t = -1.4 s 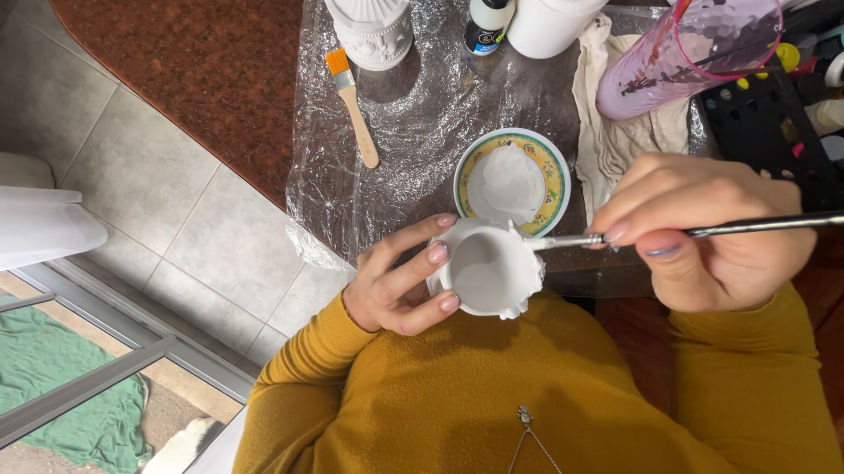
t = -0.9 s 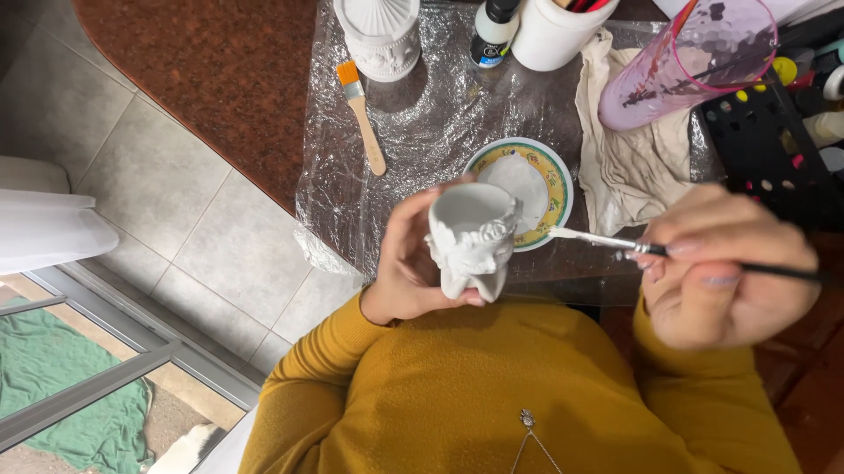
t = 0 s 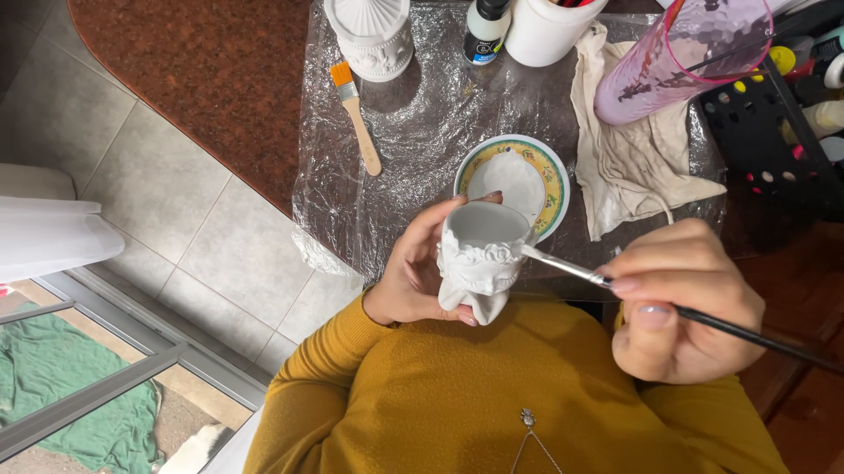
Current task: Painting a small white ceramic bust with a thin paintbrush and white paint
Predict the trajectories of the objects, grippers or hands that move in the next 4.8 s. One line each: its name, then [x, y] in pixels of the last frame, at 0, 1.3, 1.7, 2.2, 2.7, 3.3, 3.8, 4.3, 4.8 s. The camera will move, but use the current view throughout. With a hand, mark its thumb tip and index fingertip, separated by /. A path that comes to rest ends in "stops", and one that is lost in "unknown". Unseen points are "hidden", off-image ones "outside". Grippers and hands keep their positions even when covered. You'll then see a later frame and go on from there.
thin black-handled paintbrush: [686, 312] [654, 362] [658, 355] [650, 355] [639, 353] [624, 355] [650, 350] [664, 346] [636, 354]
left hand: [469, 323]/[460, 200] [455, 329]/[477, 209] [460, 336]/[477, 216] [476, 322]/[453, 210] [471, 314]/[443, 212] [475, 315]/[443, 209] [475, 316]/[444, 207] stops
right hand: [655, 305]/[627, 285] [624, 348]/[607, 321] [627, 349]/[607, 319] [628, 342]/[610, 318] [613, 340]/[596, 319] [597, 346]/[582, 319] [625, 337]/[603, 315] [640, 333]/[618, 312] [606, 338]/[592, 315]

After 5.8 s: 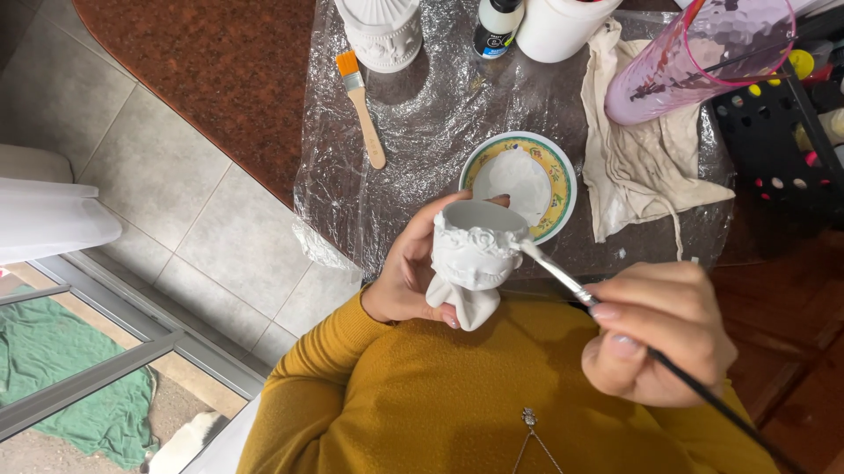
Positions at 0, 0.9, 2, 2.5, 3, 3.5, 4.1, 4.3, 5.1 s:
small white ceramic bust: [473, 262] [471, 279] [468, 281] [473, 280] [493, 278] stops
thin black-handled paintbrush: [650, 352] [688, 301] [689, 291] [705, 286] [713, 285] [692, 270] [690, 276] [703, 276] [691, 321]
left hand: [453, 319]/[460, 195] [439, 332]/[483, 214] [435, 330]/[479, 219] [449, 341]/[462, 218] [463, 297]/[469, 293] [466, 297]/[477, 297] stops
right hand: [626, 336]/[611, 309] [657, 293]/[626, 280] [675, 279]/[647, 272] [697, 276]/[683, 268] [688, 289]/[647, 273] [639, 270]/[607, 260] [633, 275]/[607, 261] [660, 277]/[630, 260] [649, 314]/[619, 302]

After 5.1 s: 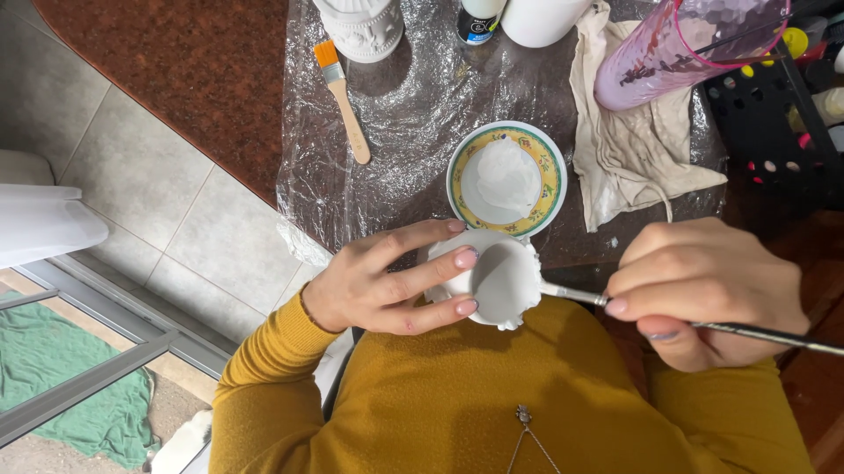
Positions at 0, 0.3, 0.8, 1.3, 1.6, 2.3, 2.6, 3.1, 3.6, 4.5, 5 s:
small white ceramic bust: [489, 278] [489, 276] [488, 270] [477, 268] [474, 269] [475, 266] [477, 264] [478, 263] [480, 263] [483, 264] [450, 248]
thin black-handled paintbrush: [696, 324] [698, 321] [676, 385] [656, 395] [657, 386] [635, 405] [705, 324] [680, 331] [677, 342] [686, 276] [728, 205]
left hand: [460, 295]/[471, 301] [458, 294]/[471, 301] [459, 295]/[470, 307] [459, 305]/[465, 322] [465, 314]/[466, 333] [465, 312]/[468, 331] [467, 310]/[471, 318] [467, 310]/[473, 316] [469, 308]/[477, 315] [475, 314]/[486, 319] [451, 316]/[410, 195]
right hand: [653, 318]/[621, 303] [655, 313]/[631, 296] [626, 377]/[609, 334] [610, 377]/[604, 343] [622, 375]/[605, 342] [592, 408]/[574, 363] [679, 314]/[656, 288] [643, 323]/[609, 291] [638, 328]/[614, 296] [637, 268]/[614, 244] [738, 202]/[700, 189]

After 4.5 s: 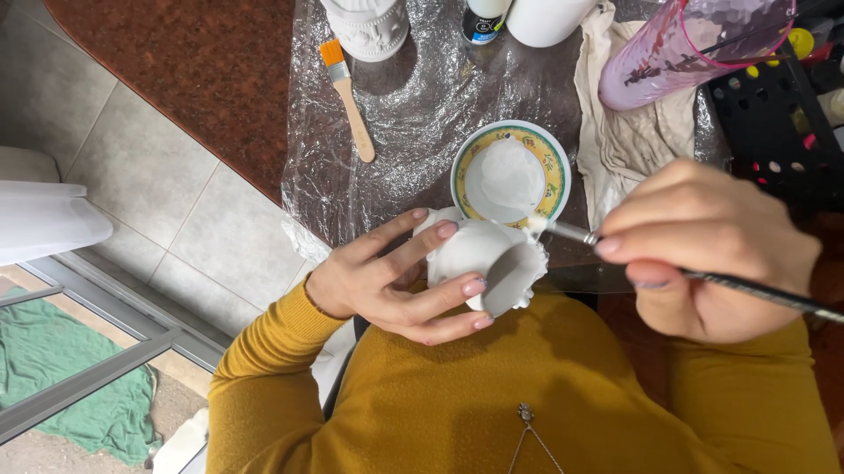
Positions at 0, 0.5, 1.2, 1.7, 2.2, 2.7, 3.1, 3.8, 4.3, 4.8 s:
small white ceramic bust: [484, 262] [450, 246] [448, 218] [451, 226] [454, 225] [457, 237] [458, 245] [460, 243] [454, 227] [418, 204]
thin black-handled paintbrush: [686, 273] [728, 202] [662, 289] [648, 287] [650, 317] [668, 306] [649, 302] [633, 327] [608, 333] [649, 203]
left hand: [476, 312]/[486, 317] [452, 314]/[411, 193] [413, 223]/[507, 207] [396, 236]/[500, 197] [390, 257]/[481, 217] [427, 300]/[461, 200] [446, 306]/[447, 178] [451, 304]/[449, 175] [453, 291]/[443, 193] [431, 262]/[390, 170]
right hand: [636, 265]/[614, 241] [737, 199]/[701, 187] [632, 286]/[615, 260] [608, 280]/[594, 261] [610, 300]/[598, 284] [633, 288]/[615, 267] [603, 279]/[584, 263] [589, 304]/[575, 281] [562, 300]/[541, 288] [581, 186]/[582, 178]

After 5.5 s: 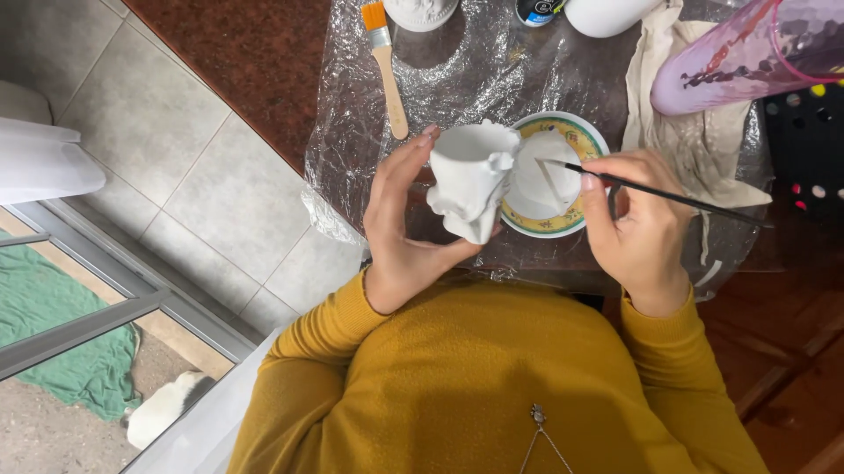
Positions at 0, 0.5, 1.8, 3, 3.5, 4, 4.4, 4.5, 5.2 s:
thin black-handled paintbrush: [649, 190] [655, 319] [662, 320] [623, 322] [690, 194] [650, 199] [688, 259] [658, 306] [652, 307]
left hand: [495, 221]/[429, 146] [501, 229]/[446, 166] [497, 221]/[443, 183] [497, 213]/[451, 188] [500, 237]/[414, 161] [502, 240]/[439, 167] [502, 238]/[434, 161] [501, 240]/[436, 161] [506, 239]/[442, 167]
right hand: [592, 173]/[592, 164] [616, 284]/[634, 283] [611, 289]/[626, 279] [578, 283]/[587, 279] [624, 166]/[628, 169] [599, 169]/[599, 169] [649, 236]/[647, 219] [620, 283]/[612, 255] [605, 280]/[582, 252]

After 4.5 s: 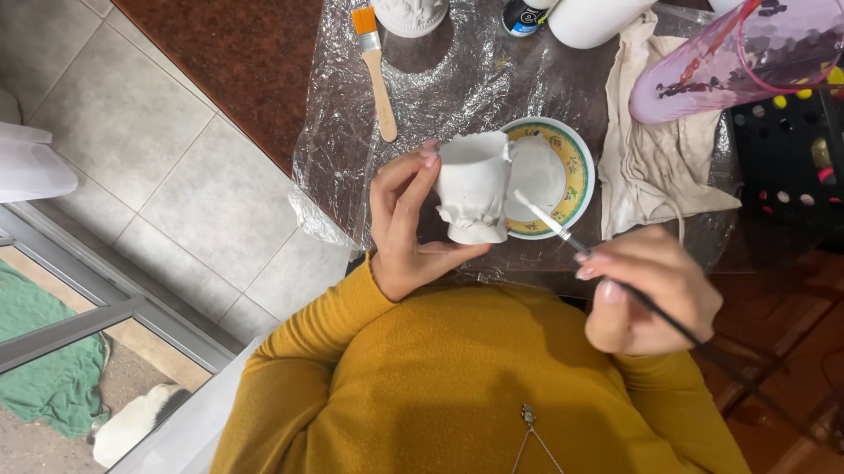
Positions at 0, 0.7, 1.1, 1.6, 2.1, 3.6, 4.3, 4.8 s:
small white ceramic bust: [472, 187] [475, 187] [476, 187] [478, 181] [488, 180] [491, 180] [480, 177] [478, 177]
thin black-handled paintbrush: [646, 302] [640, 303] [632, 305] [637, 311] [659, 300] [641, 311] [630, 204] [615, 194]
left hand: [493, 240]/[430, 162] [498, 239]/[436, 167] [496, 239]/[439, 171] [495, 224]/[449, 179] [482, 219]/[467, 189] [473, 225]/[465, 214] [480, 216]/[453, 206] [489, 221]/[454, 208]
right hand: [609, 280]/[601, 254] [595, 277]/[572, 251] [589, 276]/[564, 250] [587, 281]/[565, 256] [627, 278]/[597, 255] [598, 280]/[575, 254] [594, 177]/[576, 176] [575, 169]/[559, 171]

